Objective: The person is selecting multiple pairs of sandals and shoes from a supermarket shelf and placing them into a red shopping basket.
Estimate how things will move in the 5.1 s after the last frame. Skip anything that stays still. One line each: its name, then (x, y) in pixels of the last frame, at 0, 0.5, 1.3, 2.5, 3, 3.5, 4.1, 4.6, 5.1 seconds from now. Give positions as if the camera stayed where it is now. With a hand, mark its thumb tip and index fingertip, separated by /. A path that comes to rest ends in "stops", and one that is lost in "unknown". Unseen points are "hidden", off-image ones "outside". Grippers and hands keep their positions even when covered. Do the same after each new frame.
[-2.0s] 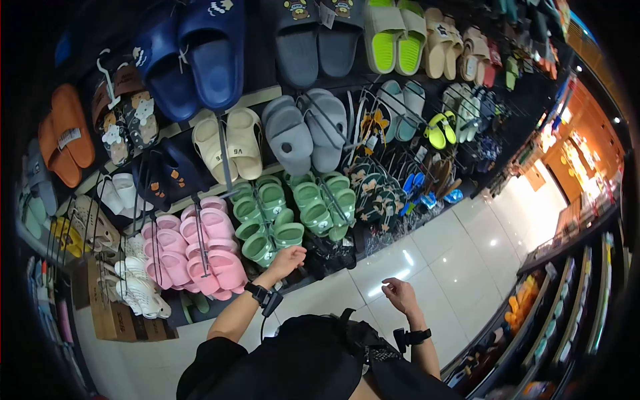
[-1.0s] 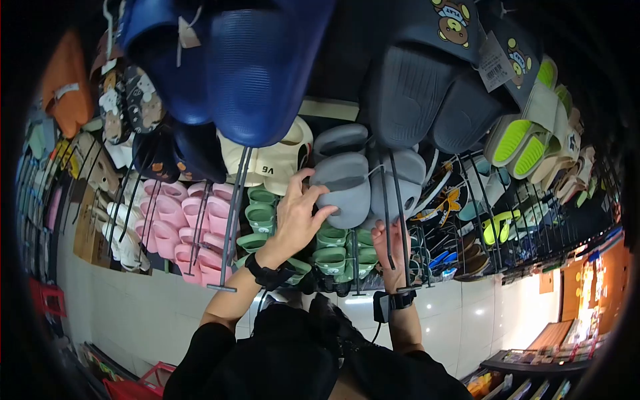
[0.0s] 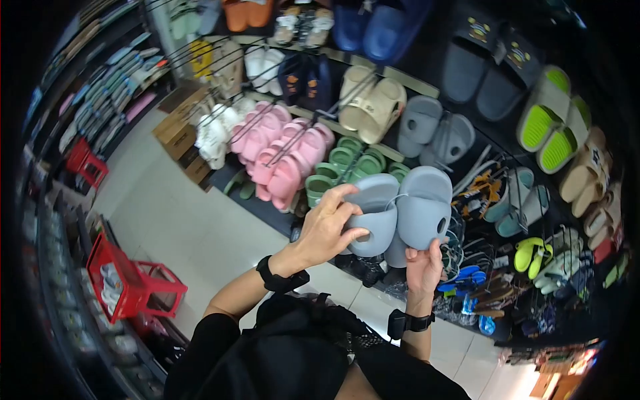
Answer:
pair of gray slide sandals: (398, 210) (227, 237) (110, 257) (68, 254) (75, 264) (86, 270) (92, 278) stops
left hand: (363, 229)/(355, 210) (200, 269)/(190, 257) (106, 274)/(101, 275) (71, 265)/(68, 266) (76, 266)/(75, 270) (88, 273)/(86, 279) (148, 272)/(151, 275) (203, 215)/(206, 215) (236, 221)/(239, 221)
right hand: (440, 239)/(427, 234) (266, 240)/(265, 252) (122, 236)/(123, 244) (74, 238)/(75, 242) (78, 249)/(79, 252) (88, 258)/(91, 261) (93, 260)/(94, 258) (123, 296)/(126, 298) (189, 300)/(191, 299)

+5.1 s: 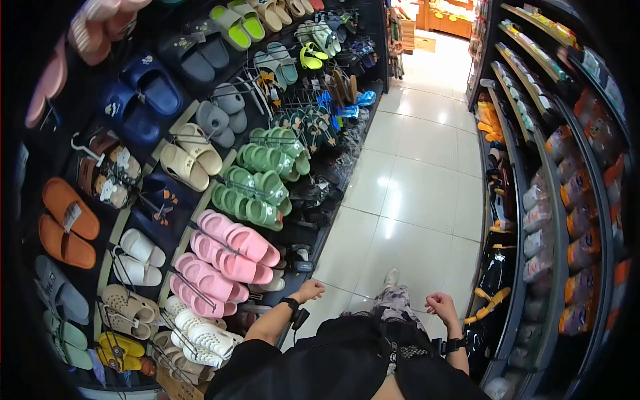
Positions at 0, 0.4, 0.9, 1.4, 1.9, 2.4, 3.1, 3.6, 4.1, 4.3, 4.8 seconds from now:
pair of black flip-flops with orange straps: (262, 92) (262, 92) (262, 92) (262, 94) (305, 96) (332, 103) (386, 209) (423, 296) (429, 380) outside outside
left hand: (324, 287)/(323, 286) (345, 186)/(345, 187) (308, 98)/(303, 95) (270, 59)/(265, 59) (293, 48)/(294, 51) (328, 48)/(328, 51) (416, 142)/(412, 144) (458, 286)/(454, 288) (456, 399)/(456, 395) outside unknown
right hand: (428, 296)/(427, 297) (442, 195)/(441, 198) (401, 138)/(402, 142) (367, 98)/(368, 101) (348, 87)/(348, 90) (343, 76)/(326, 73) (397, 163)/(385, 167) (417, 274)/(409, 280) (411, 396)/outside outside outside

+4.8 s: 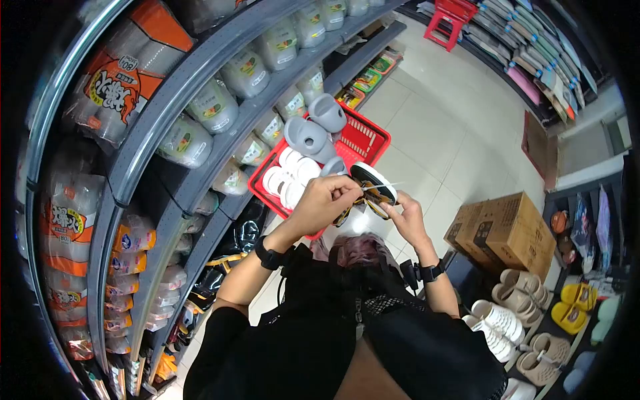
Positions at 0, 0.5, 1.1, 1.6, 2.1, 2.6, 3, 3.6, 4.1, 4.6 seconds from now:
pair of black flip-flops with orange straps: (368, 192) (363, 117) (350, 145) (356, 156) stops
left hand: (357, 191)/(357, 191) (360, 94)/(361, 96) (350, 139)/(347, 140) (326, 228)/(326, 228) (378, 364)/(380, 361) (360, 378)/(361, 375) outside outside outside outside
right hand: (383, 202)/(387, 196) (378, 114)/(379, 112) (359, 121)/(361, 123) (358, 143)/(351, 133) (307, 316)/(303, 314) (282, 355)/(279, 351) (232, 383)/(229, 380) outside outside outside

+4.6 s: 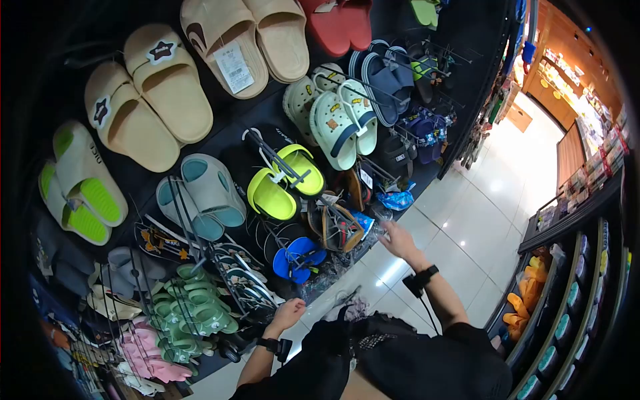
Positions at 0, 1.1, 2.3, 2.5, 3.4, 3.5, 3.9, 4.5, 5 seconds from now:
pair of mint clogs with navy straps: (343, 123) (373, 143) (347, 360) outside outside outside outside hidden hidden
left hand: (302, 306)/(301, 303) (328, 307)/(323, 304) outside outside outside outside unknown
right hand: (379, 237)/(381, 224) (390, 135)/(394, 124) (358, 370)/(346, 369) outside outside outside outside unknown

